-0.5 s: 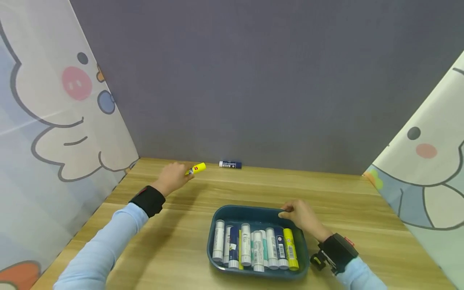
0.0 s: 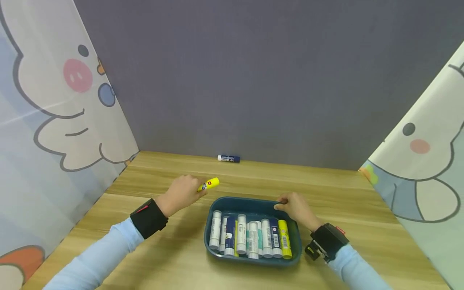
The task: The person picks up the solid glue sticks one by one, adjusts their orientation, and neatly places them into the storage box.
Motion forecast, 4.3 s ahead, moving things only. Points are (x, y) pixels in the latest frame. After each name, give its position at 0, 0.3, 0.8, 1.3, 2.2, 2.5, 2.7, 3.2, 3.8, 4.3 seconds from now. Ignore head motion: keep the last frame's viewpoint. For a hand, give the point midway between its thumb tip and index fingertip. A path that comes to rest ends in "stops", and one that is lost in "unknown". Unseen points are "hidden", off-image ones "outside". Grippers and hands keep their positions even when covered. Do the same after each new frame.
yellow glue stick: (208, 185) (217, 203) (223, 212) (227, 215) (225, 217) (225, 218) (224, 221) (223, 226) stops
left hand: (204, 190) (213, 209) (218, 219) (221, 226) (223, 229) (223, 228) (226, 225) (219, 196) (225, 168) unknown

